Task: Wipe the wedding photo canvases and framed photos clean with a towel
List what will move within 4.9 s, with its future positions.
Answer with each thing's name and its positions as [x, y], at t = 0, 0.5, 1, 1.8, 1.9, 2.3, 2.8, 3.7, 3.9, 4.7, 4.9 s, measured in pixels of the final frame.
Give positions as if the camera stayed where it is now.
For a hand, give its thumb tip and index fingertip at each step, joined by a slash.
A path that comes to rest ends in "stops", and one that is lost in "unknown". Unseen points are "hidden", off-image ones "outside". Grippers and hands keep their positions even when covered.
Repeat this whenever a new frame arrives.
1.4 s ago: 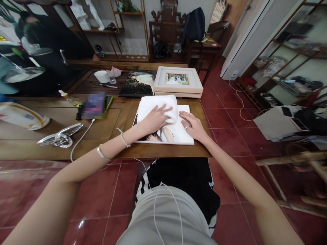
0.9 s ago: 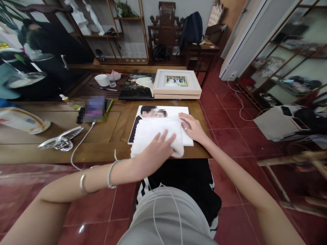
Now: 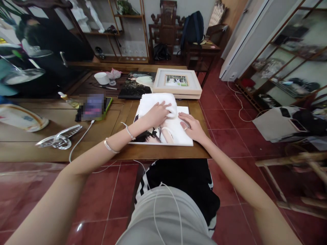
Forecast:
white towel: [157, 108] [162, 141] [161, 107] [165, 141] [164, 136] [161, 110] [170, 106] [162, 121] [160, 119] [153, 136] [153, 122]
left hand: [168, 115]/[169, 115] [174, 158]/[175, 157] [174, 116]/[175, 114] [179, 156]/[180, 152] [177, 148]/[177, 147] [175, 115]/[174, 114] [182, 109]/[180, 109] [176, 129]/[175, 130] [173, 125]/[174, 125] [159, 152]/[163, 152] [163, 134]/[164, 135]

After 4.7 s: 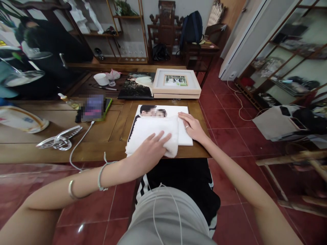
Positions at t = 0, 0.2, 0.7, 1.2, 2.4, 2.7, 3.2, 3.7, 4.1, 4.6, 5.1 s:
white towel: [153, 136] [152, 122] [158, 114] [159, 139] [155, 143] [156, 126] [153, 109] [152, 133] [153, 108] [148, 134] [150, 118]
left hand: [159, 152]/[163, 152] [163, 134]/[164, 134] [170, 121]/[172, 120] [171, 155]/[172, 153] [164, 161]/[166, 160] [163, 139]/[167, 139] [164, 118]/[166, 116] [154, 150]/[160, 153] [162, 115]/[164, 114] [152, 147]/[159, 147] [155, 128]/[160, 129]

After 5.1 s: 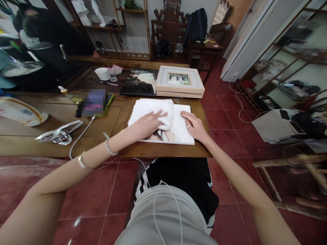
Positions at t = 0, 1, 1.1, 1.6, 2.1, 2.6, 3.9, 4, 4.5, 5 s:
white towel: [152, 116] [142, 126] [142, 115] [138, 109] [136, 129] [138, 102] [166, 112] [169, 122] [140, 134] [131, 114]
left hand: [157, 126]/[162, 127] [146, 137]/[153, 140] [148, 126]/[152, 128] [145, 117]/[149, 118] [138, 142]/[147, 143] [147, 107]/[143, 111] [175, 120]/[179, 120] [176, 128]/[181, 129] [144, 147]/[152, 150] [141, 121]/[146, 122]
right hand: [186, 120]/[178, 115] [186, 120]/[178, 115] [186, 120]/[178, 115] [186, 120]/[178, 115] [186, 120]/[178, 116] [186, 120]/[178, 116] [191, 116]/[187, 109] [193, 114]/[190, 108] [188, 119]/[187, 110] [186, 118]/[182, 115]

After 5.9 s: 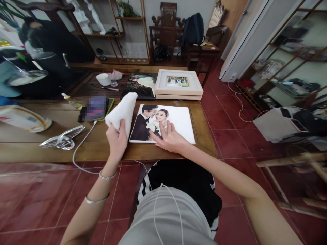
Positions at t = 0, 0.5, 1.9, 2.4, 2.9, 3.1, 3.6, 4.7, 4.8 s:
white towel: [122, 114] [118, 115] [118, 110] [152, 129] [138, 127] [135, 126] [131, 127] [117, 96] [117, 98]
wedding couple portrait canvas with yellow back stand: [163, 125] [163, 124] [204, 77] [185, 115] [171, 122] [169, 123] [164, 126] [161, 125] [161, 125]
left hand: [123, 121]/[124, 127] [118, 119]/[121, 126] [127, 125]/[125, 137] [165, 147]/[166, 144] [144, 140]/[151, 140] [139, 140]/[145, 144] [144, 149]/[136, 149] [125, 112]/[131, 102] [131, 115]/[139, 112]
right hand: [156, 144]/[150, 131] [161, 139]/[152, 141] [204, 110]/[220, 91] [189, 122]/[200, 117] [182, 127]/[188, 122] [197, 124]/[199, 120] [185, 129]/[188, 124] [179, 125]/[179, 114] [178, 125]/[178, 115]

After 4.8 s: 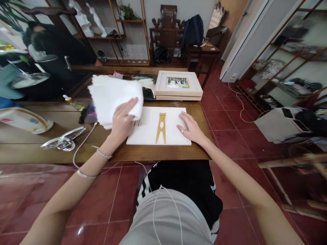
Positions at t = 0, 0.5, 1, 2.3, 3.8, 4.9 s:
white towel: [117, 99] [131, 113] [128, 132] [135, 133] [141, 113] [155, 110]
left hand: [131, 115]/[139, 113] [143, 119]/[145, 121] [138, 144]/[140, 152] [146, 144]/[146, 150] [157, 118]/[157, 119] [171, 115]/[170, 116]

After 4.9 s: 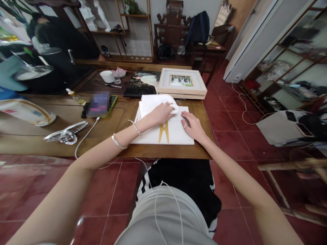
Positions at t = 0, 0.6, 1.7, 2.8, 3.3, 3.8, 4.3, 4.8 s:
white towel: [157, 108] [172, 106] [152, 135] [135, 113] [133, 131] [142, 108] [135, 140] [147, 108]
left hand: [174, 113]/[173, 114] [185, 112]/[183, 114] [152, 145]/[157, 152] [147, 122]/[146, 125] [143, 144]/[143, 149] [154, 117]/[154, 120] [142, 155]/[146, 159] [162, 115]/[161, 115]

